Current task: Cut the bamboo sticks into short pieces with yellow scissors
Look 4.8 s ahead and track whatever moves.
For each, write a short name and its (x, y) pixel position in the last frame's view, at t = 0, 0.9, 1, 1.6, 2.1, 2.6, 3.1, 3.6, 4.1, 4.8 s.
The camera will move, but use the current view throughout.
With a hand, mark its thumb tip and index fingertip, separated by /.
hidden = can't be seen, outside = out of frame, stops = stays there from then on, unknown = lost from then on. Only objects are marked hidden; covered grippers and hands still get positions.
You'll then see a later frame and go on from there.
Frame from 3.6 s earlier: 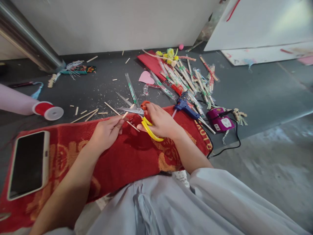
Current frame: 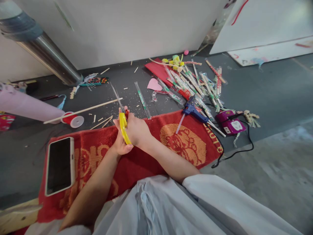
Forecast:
long bamboo stick: (83, 110) (81, 111) (81, 111) (80, 111) (81, 111) (90, 118) (91, 123) (92, 123) (94, 124) (91, 124)
right hand: (112, 119)/(126, 120) (113, 119)/(126, 120) (113, 119)/(126, 120) (114, 119)/(126, 120) (114, 118)/(126, 120) (119, 122)/(127, 113) (116, 126)/(124, 114) (111, 128)/(123, 115) (111, 131)/(123, 116) (114, 124)/(126, 121)

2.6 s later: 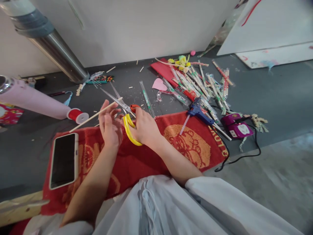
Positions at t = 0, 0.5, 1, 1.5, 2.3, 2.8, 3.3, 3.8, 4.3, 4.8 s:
yellow-handled scissors: (127, 112) (125, 114) (125, 114) (125, 114) (127, 115) (131, 112) (130, 112) (130, 111) (133, 107) (133, 111)
long bamboo stick: (96, 115) (97, 119) (97, 120) (99, 121) (97, 121) (96, 116) (95, 117) (95, 116) (114, 110) (116, 113)
left hand: (106, 115)/(108, 103) (101, 112)/(108, 108) (101, 111)/(112, 113) (102, 110)/(111, 110) (113, 116)/(118, 107) (141, 146)/(132, 109) (141, 146)/(131, 110) (140, 146)/(129, 109) (123, 120)/(118, 113) (116, 116)/(118, 111)
right hand: (123, 120)/(132, 111) (121, 123)/(129, 112) (116, 126)/(128, 114) (116, 128)/(128, 114) (119, 122)/(130, 120) (122, 117)/(132, 119) (122, 118)/(132, 119) (122, 117)/(132, 119) (129, 114)/(139, 106) (129, 121)/(138, 108)

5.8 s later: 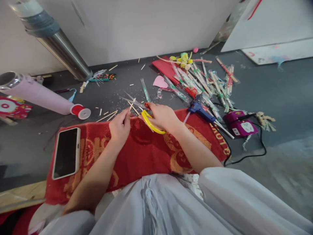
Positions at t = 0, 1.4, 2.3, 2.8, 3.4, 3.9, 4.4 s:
yellow-handled scissors: (144, 110) (151, 103) (150, 106) stops
long bamboo stick: (128, 112) (133, 106) stops
left hand: (129, 113)/(132, 110) (135, 105)/(138, 102) (134, 106)/(137, 105) stops
right hand: (139, 115)/(147, 106) (145, 112)/(154, 100) (145, 111)/(153, 103) stops

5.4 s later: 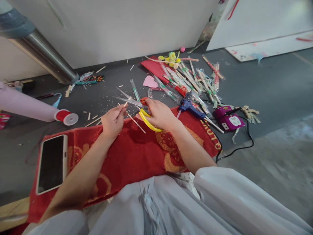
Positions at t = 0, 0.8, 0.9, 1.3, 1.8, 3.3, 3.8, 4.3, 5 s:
left hand: (123, 109)/(127, 109) (123, 109)/(128, 112) (123, 109)/(128, 113) (125, 108)/(126, 106) (124, 110)/(128, 107) (124, 108)/(127, 112) (126, 107)/(132, 113) (127, 105)/(131, 113) (126, 108)/(130, 111)

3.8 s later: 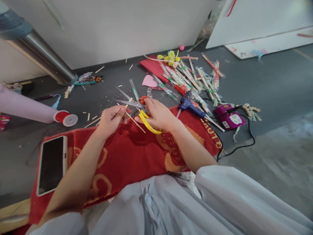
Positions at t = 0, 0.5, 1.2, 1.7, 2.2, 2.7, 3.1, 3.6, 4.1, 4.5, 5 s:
left hand: (125, 107)/(131, 113) (126, 105)/(131, 113) (125, 108)/(129, 111) (125, 109)/(129, 116) (124, 109)/(128, 113) (126, 109)/(127, 111) (125, 108)/(129, 113) (126, 108)/(129, 111) (125, 108)/(128, 106) (124, 108)/(128, 115) (125, 108)/(129, 105)
right hand: (133, 119)/(141, 107) (135, 116)/(140, 104) (133, 117)/(141, 106) (133, 117)/(141, 107) (134, 115)/(141, 106) (134, 116)/(140, 105) (132, 119)/(141, 106) (133, 117)/(141, 104) (134, 113)/(144, 101) stops

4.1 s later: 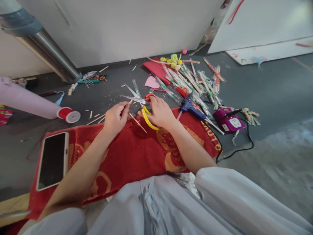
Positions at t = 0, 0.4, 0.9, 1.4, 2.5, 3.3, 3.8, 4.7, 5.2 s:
left hand: (128, 107)/(131, 105) (127, 107)/(130, 114) (128, 107)/(132, 104) (126, 108)/(129, 105) (128, 105)/(133, 105) (127, 106)/(132, 103) (126, 107)/(131, 106) (127, 107)/(130, 106) (126, 108)/(129, 108)
right hand: (137, 112)/(146, 101) (138, 112)/(146, 101) (137, 113)/(145, 101) (140, 112)/(144, 101) (136, 116)/(143, 103) (136, 115)/(142, 104) (136, 113)/(143, 104) (136, 114)/(142, 108) (136, 115)/(143, 110)

